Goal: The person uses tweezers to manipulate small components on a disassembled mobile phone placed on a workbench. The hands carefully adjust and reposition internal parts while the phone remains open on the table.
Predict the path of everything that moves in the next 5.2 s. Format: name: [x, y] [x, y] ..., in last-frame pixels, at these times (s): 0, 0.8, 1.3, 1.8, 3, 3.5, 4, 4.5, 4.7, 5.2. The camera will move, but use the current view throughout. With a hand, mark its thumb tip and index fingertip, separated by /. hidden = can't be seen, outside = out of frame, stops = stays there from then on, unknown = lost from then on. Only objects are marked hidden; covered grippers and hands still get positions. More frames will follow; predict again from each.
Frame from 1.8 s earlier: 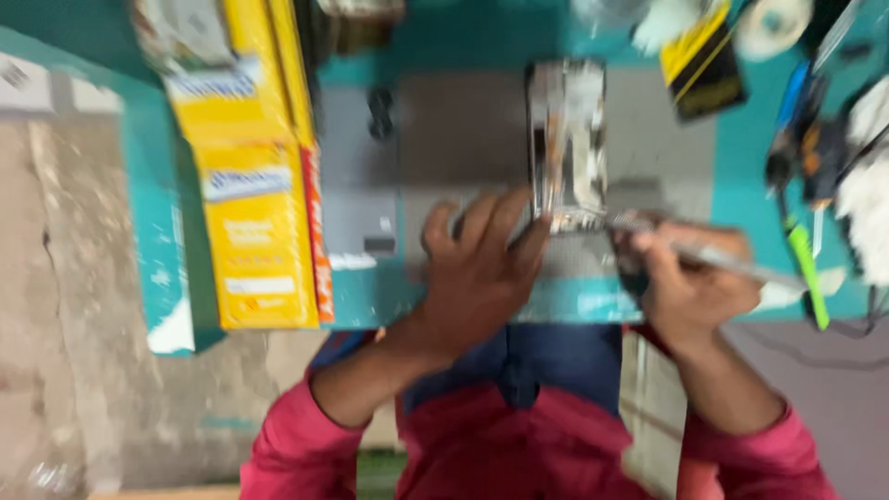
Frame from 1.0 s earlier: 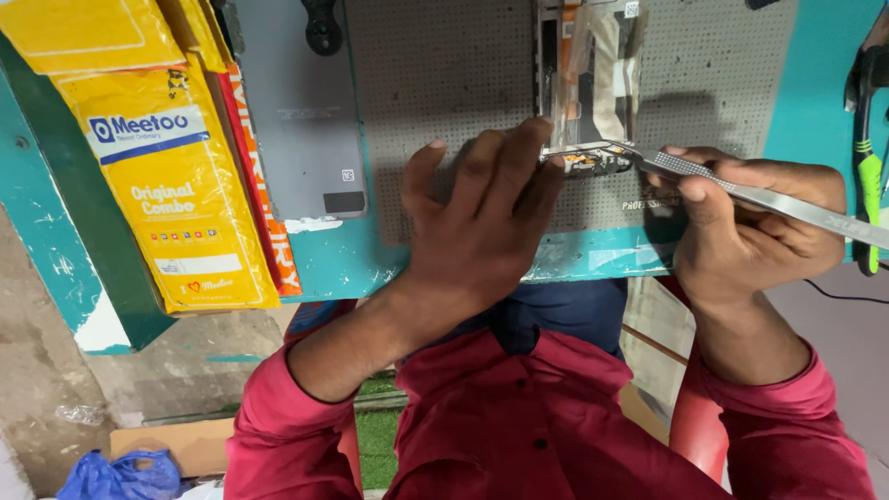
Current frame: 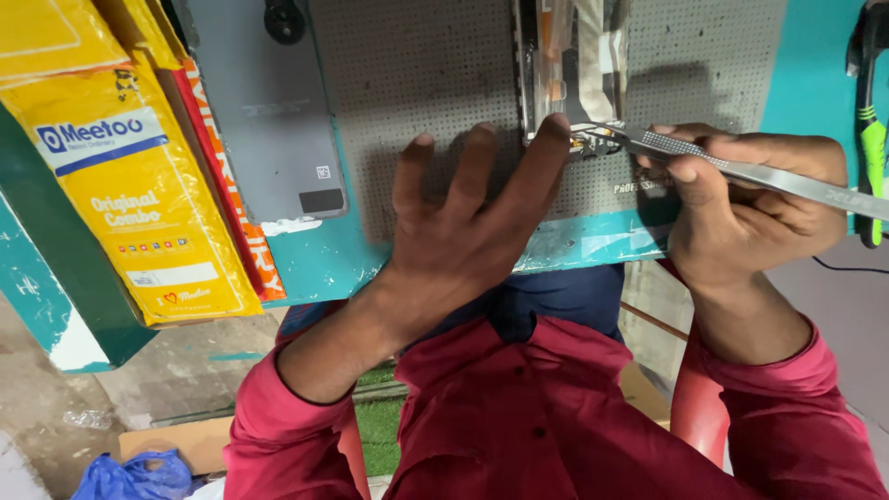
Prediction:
metal tweezers: [750, 172] [738, 175] [740, 167] [755, 156] [751, 154] [746, 154] [756, 158] [748, 160] [741, 165] [740, 163]
left hand: [518, 198]/[535, 151] [516, 186]/[547, 150] [515, 181]/[544, 148] [514, 183]/[530, 158] [519, 186]/[521, 167] [530, 190]/[536, 163] [531, 189]/[540, 157] stops
right hand: [683, 152]/[731, 140] [681, 154]/[727, 149] [681, 154]/[729, 141] [710, 147]/[735, 146] [714, 143]/[748, 139] [694, 152]/[739, 143] [711, 149]/[745, 144] [691, 149]/[736, 144] stops

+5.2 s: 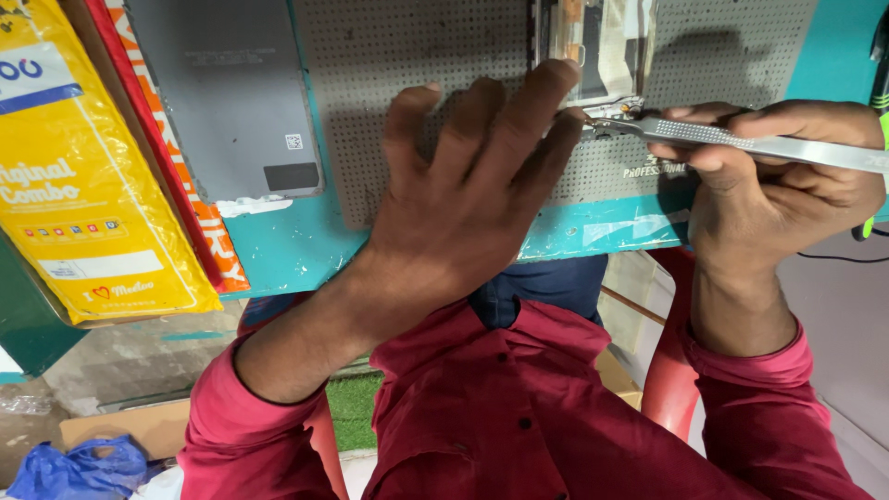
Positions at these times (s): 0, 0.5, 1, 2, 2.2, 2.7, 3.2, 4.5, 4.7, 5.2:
metal tweezers: [757, 144] [766, 140] [761, 138] [760, 145] [755, 153] [758, 160] [746, 168] [795, 89] [800, 81] [818, 43]
left hand: [525, 166]/[544, 124] [524, 164]/[536, 129] [524, 167]/[542, 129] [522, 172]/[545, 135] [518, 177]/[546, 132] [521, 181]/[546, 138] [520, 172]/[539, 132] [537, 147]/[543, 101] [535, 140]/[544, 96] [522, 139]/[540, 97]
right hand: [707, 128]/[746, 117] [713, 125]/[756, 118] [703, 117]/[748, 120] [684, 126]/[736, 124] [677, 140]/[736, 130] [684, 143]/[741, 137] [673, 149]/[735, 141] [850, 135]/[830, 116] [830, 126]/[825, 106] [602, 183]/[631, 131]

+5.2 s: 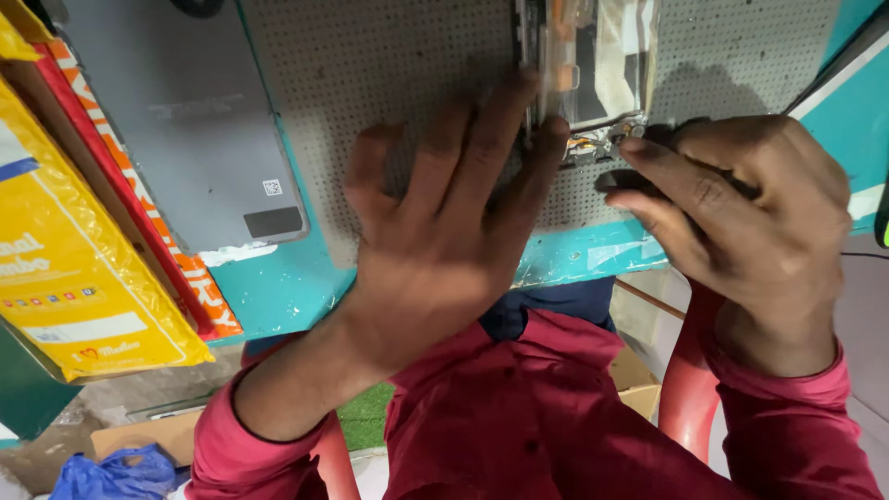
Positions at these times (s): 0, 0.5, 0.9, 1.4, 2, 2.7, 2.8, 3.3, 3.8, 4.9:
metal tweezers: [847, 62] [847, 62] [847, 62] [847, 62] [847, 62] [858, 115] [860, 122] [778, 182] [768, 188] [768, 176]
left hand: [518, 178]/[536, 134] [517, 179]/[533, 132] [523, 190]/[538, 134] [525, 187]/[534, 130] [518, 181]/[534, 130] [538, 193]/[556, 149] [527, 197]/[545, 151] [526, 205]/[544, 141] stops
right hand: [605, 210]/[635, 159] [582, 220]/[600, 152] [574, 220]/[596, 157] [592, 193]/[627, 148] [795, 117]/[843, 84] [815, 124]/[833, 108] [804, 149]/[820, 135] [729, 175]/[755, 157] [691, 168]/[736, 154] [708, 165]/[746, 147]

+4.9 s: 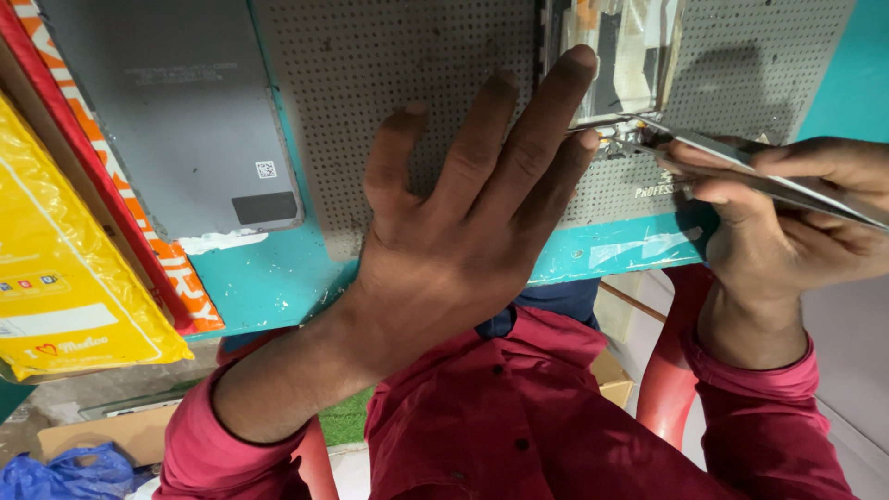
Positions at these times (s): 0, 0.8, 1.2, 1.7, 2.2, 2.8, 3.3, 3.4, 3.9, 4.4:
metal tweezers: [781, 185] [784, 186] [789, 168] [790, 171] [784, 172] [784, 174] [784, 179] [786, 187] [745, 281] [839, 226]
left hand: [538, 203]/[558, 143] [541, 205]/[559, 154] [537, 211]/[562, 151] [534, 213]/[559, 158] [536, 202]/[551, 157] [535, 205]/[554, 159] [532, 201]/[557, 148] [531, 203]/[554, 148] [536, 204]/[576, 139] [531, 186]/[559, 154]
right hand: [713, 172]/[750, 155] [709, 180]/[717, 162] [716, 143]/[747, 148] [719, 153]/[743, 150] [716, 149]/[723, 158] [707, 159]/[749, 146] [715, 158]/[735, 152] [712, 164]/[721, 157] [644, 227]/[687, 224] [748, 184]/[776, 174]

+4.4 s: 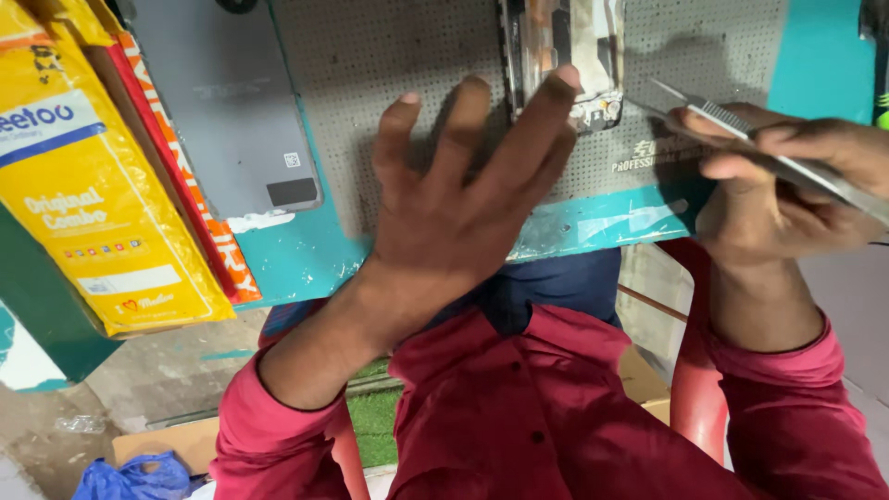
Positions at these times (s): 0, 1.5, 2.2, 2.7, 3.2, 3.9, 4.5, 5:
metal tweezers: [778, 160] [786, 149] [740, 114] [760, 153] [744, 189] [712, 167] [699, 158] [702, 152]
left hand: [514, 156]/[533, 124] [543, 153]/[575, 130] [558, 137]/[551, 125] [569, 139]/[546, 127] [525, 101]/[523, 85] [507, 107]/[505, 72] [509, 94]/[491, 96] [510, 95]/[495, 94]
right hand: [727, 150]/[757, 139] [711, 129]/[757, 106] [665, 105]/[711, 74] [672, 127]/[717, 77] [657, 162]/[694, 129] [644, 150]/[667, 120] [639, 140]/[656, 113] [637, 140]/[657, 111]

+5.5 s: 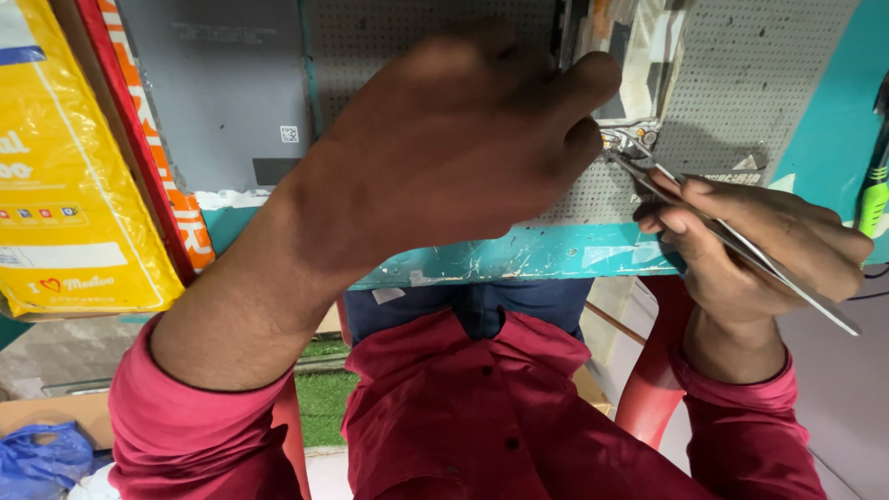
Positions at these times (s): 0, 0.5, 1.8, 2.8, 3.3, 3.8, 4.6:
left hand: [557, 141]/[531, 140] [565, 139]/[539, 139] [583, 131]/[576, 98] [564, 139]/[541, 135] [568, 130]/[561, 106] [581, 129]/[577, 95] [570, 126]/[549, 119]
right hand: [666, 209]/[687, 184] [666, 197]/[689, 177] [667, 198]/[692, 176] [675, 190]/[694, 173] [667, 192]/[691, 173] stops

